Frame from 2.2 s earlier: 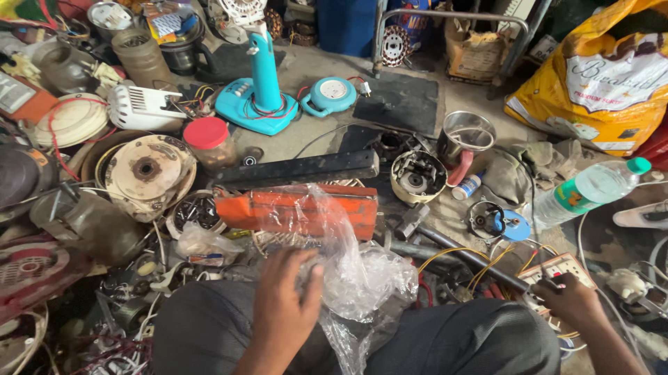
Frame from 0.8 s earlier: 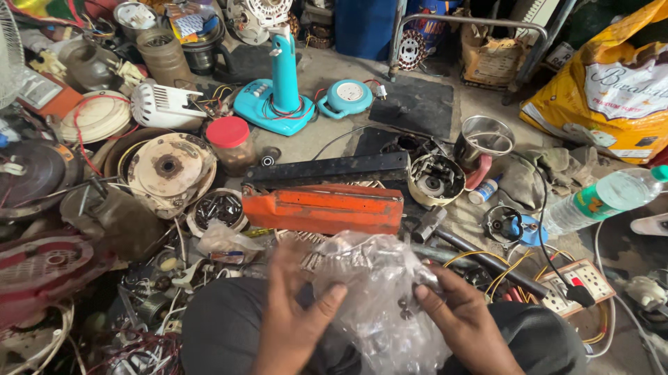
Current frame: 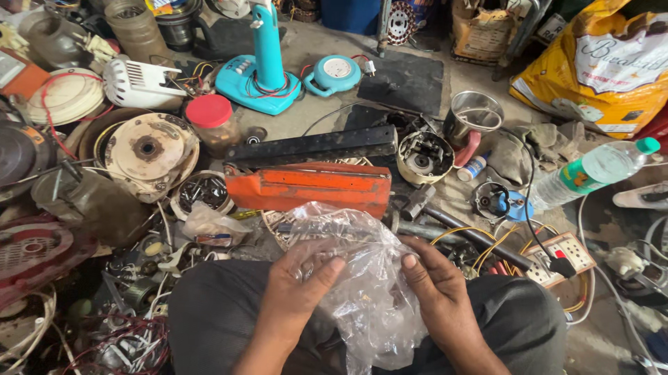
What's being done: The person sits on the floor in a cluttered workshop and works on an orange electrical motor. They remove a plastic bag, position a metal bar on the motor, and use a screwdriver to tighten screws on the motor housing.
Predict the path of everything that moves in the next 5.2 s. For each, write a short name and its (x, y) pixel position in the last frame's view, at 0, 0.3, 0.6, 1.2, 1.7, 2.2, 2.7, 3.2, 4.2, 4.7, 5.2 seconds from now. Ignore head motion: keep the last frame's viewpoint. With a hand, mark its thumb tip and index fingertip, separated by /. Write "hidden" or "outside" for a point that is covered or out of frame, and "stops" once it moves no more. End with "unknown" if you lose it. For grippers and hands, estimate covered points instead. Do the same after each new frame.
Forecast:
clear plastic bag: (360, 283) (392, 270) (446, 227) (483, 239) (492, 233) (531, 205) (504, 226) (490, 225) (494, 216) hidden hidden
left hand: (336, 264)/(338, 253) (359, 233)/(363, 227) (426, 180)/(428, 191) (454, 198)/(455, 200) (442, 184)/(444, 191) (520, 180)/(507, 139) (519, 165)/(504, 165) (509, 159)/(493, 160) (477, 137)/(471, 146) (441, 305)/(442, 290) (245, 195)/(247, 173)
right hand: (410, 261)/(398, 244) (443, 237)/(429, 228) (523, 208)/(503, 204) (574, 218)/(568, 202) (599, 213)/(603, 195) (572, 200)/(576, 183) (580, 181)/(567, 172) (555, 203)/(547, 209) (623, 210)/(597, 188) (566, 235)/(595, 211) (544, 243)/(561, 224)

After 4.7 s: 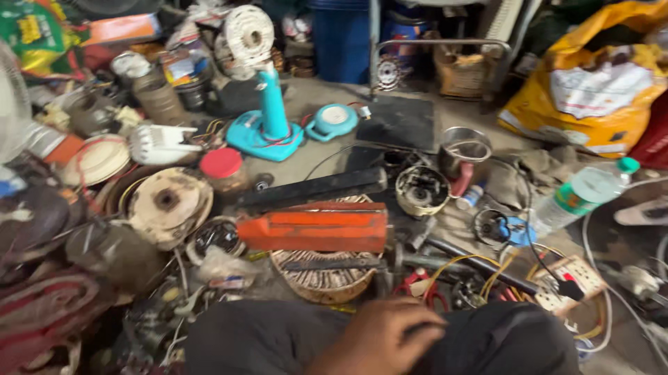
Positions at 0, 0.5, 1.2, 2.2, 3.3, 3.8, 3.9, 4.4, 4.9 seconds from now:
black power plug with cord: (570, 290) (570, 290) (527, 271) (491, 222) (384, 182) (486, 230) (474, 233) (452, 243) (455, 253)
left hand: (438, 337)/(439, 322) (242, 245)/(243, 225) (315, 305)/(320, 287) (334, 322)/(341, 307) (349, 264)/(323, 221) (359, 255)/(333, 216) (352, 256)/(328, 218) (344, 250)/(322, 210) (293, 276)/(287, 252)
right hand: (559, 254)/(583, 227) (537, 264)/(551, 243) (522, 275)/(520, 263) (473, 225)/(488, 217) (380, 190)/(385, 164) (481, 238)/(482, 228) (469, 237)/(470, 228) (444, 244)/(446, 238) (446, 249)/(450, 243)

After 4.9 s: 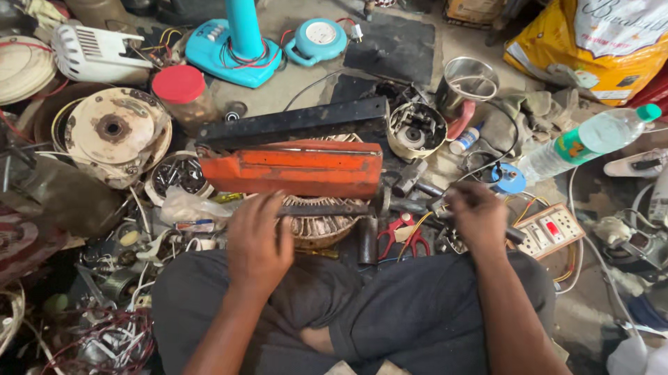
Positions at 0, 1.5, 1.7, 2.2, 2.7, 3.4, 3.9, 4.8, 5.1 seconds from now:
flat metal strip with holes: hidden (322, 192) (323, 192) (374, 172) (376, 183) (333, 242) (311, 190) (306, 171) (309, 169)
dark flat metal strip: hidden hidden hidden (283, 217) (299, 206) (308, 213) stops
left hand: (287, 218)/(280, 192) (273, 206)/(264, 185) (275, 204)/(271, 190) (229, 211)/(231, 205) (244, 209)/(242, 202) (303, 244)/(305, 244) (249, 198)/(248, 190) (262, 199)/(238, 167) (266, 197)/(242, 164)
right hand: (449, 194)/(452, 188) (390, 192)/(385, 185) (394, 191)/(389, 185) (436, 181)/(434, 175) (411, 247)/(400, 217) (337, 242)/(343, 232) (381, 193)/(384, 181) (371, 180)/(378, 162) (367, 181)/(374, 162)

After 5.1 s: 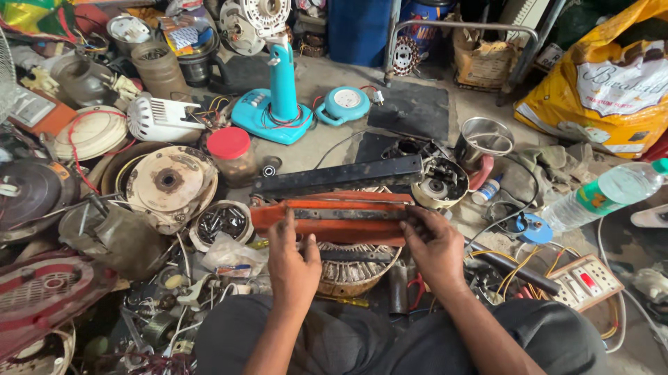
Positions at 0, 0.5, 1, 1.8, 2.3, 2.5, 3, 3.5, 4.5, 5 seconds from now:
flat metal strip with holes: (350, 214) (341, 235) (335, 239) (367, 209) (360, 211) (359, 208) (360, 210) (357, 212) (356, 205) (356, 206)
left hand: (311, 238)/(291, 208) (316, 233)/(298, 208) (320, 231)/(306, 211) (332, 224)/(342, 198) (324, 231)/(332, 208) (334, 242)/(336, 211) (336, 245)/(337, 214) (334, 247)/(332, 214) (329, 247)/(328, 212) (325, 249)/(317, 211)
right hand: (403, 225)/(410, 208) (404, 225)/(405, 213) (347, 262)/(354, 246) (397, 221)/(399, 223) (406, 219)/(420, 213) (412, 216)/(425, 205) (411, 224)/(416, 209) (409, 228)/(418, 218) (416, 212)/(420, 201) (408, 217)/(414, 205)

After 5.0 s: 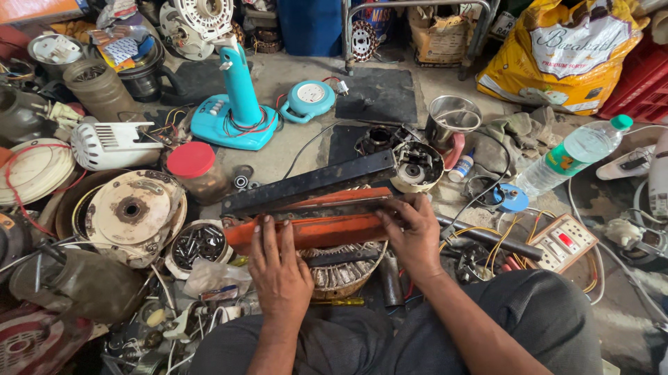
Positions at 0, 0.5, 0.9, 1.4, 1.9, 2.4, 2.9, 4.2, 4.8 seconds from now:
flat metal strip with holes: (326, 211) (324, 214) (321, 216) (315, 223) (334, 243) (408, 221) (393, 265) hidden hidden
left hand: (300, 259)/(286, 222) (295, 259)/(281, 224) (295, 260)/(289, 233) (334, 262)/(314, 240) (352, 274)/(338, 268) (344, 273)/(340, 258) (367, 287)/(360, 279) (264, 259)/(230, 254) (258, 208)/(246, 198)
right hand: (380, 215)/(384, 202) (375, 219)/(378, 203) (370, 226)/(369, 210) (370, 256)/(374, 238) (346, 312)/(346, 298) (426, 266)/(429, 261) (423, 246)/(418, 226) (410, 179)/(404, 186) (403, 223)/(397, 224)

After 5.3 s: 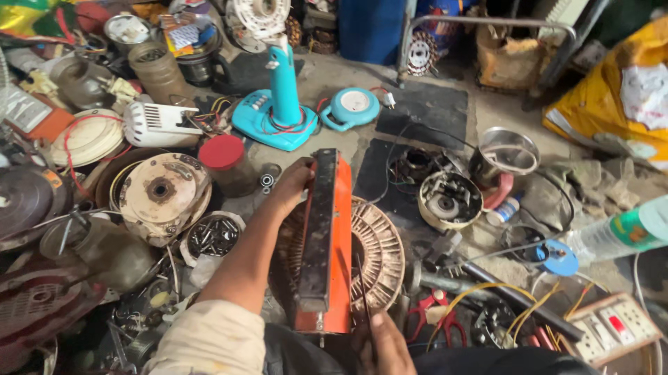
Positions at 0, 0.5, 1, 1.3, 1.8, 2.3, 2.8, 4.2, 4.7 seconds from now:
flat metal strip with holes: hidden (348, 260) (336, 248) (335, 250) (326, 257) (351, 282) (335, 242) stops
left hand: (310, 171)/(320, 164) (288, 272)/(294, 258) (338, 319)/(334, 293) (337, 314)/(326, 284) (335, 309)/(321, 273) (292, 276)/(286, 252) (313, 215)/(311, 209) (332, 202)/(329, 203) (331, 200)/(326, 200)
right hand: (383, 321)/(373, 311) (351, 263)/(349, 246) (335, 262)/(340, 243) (339, 264)/(346, 238) (337, 266)/(339, 239) (353, 307)/(352, 270) (339, 288)/(337, 257) (339, 304)/(342, 267) (335, 304)/(345, 266)

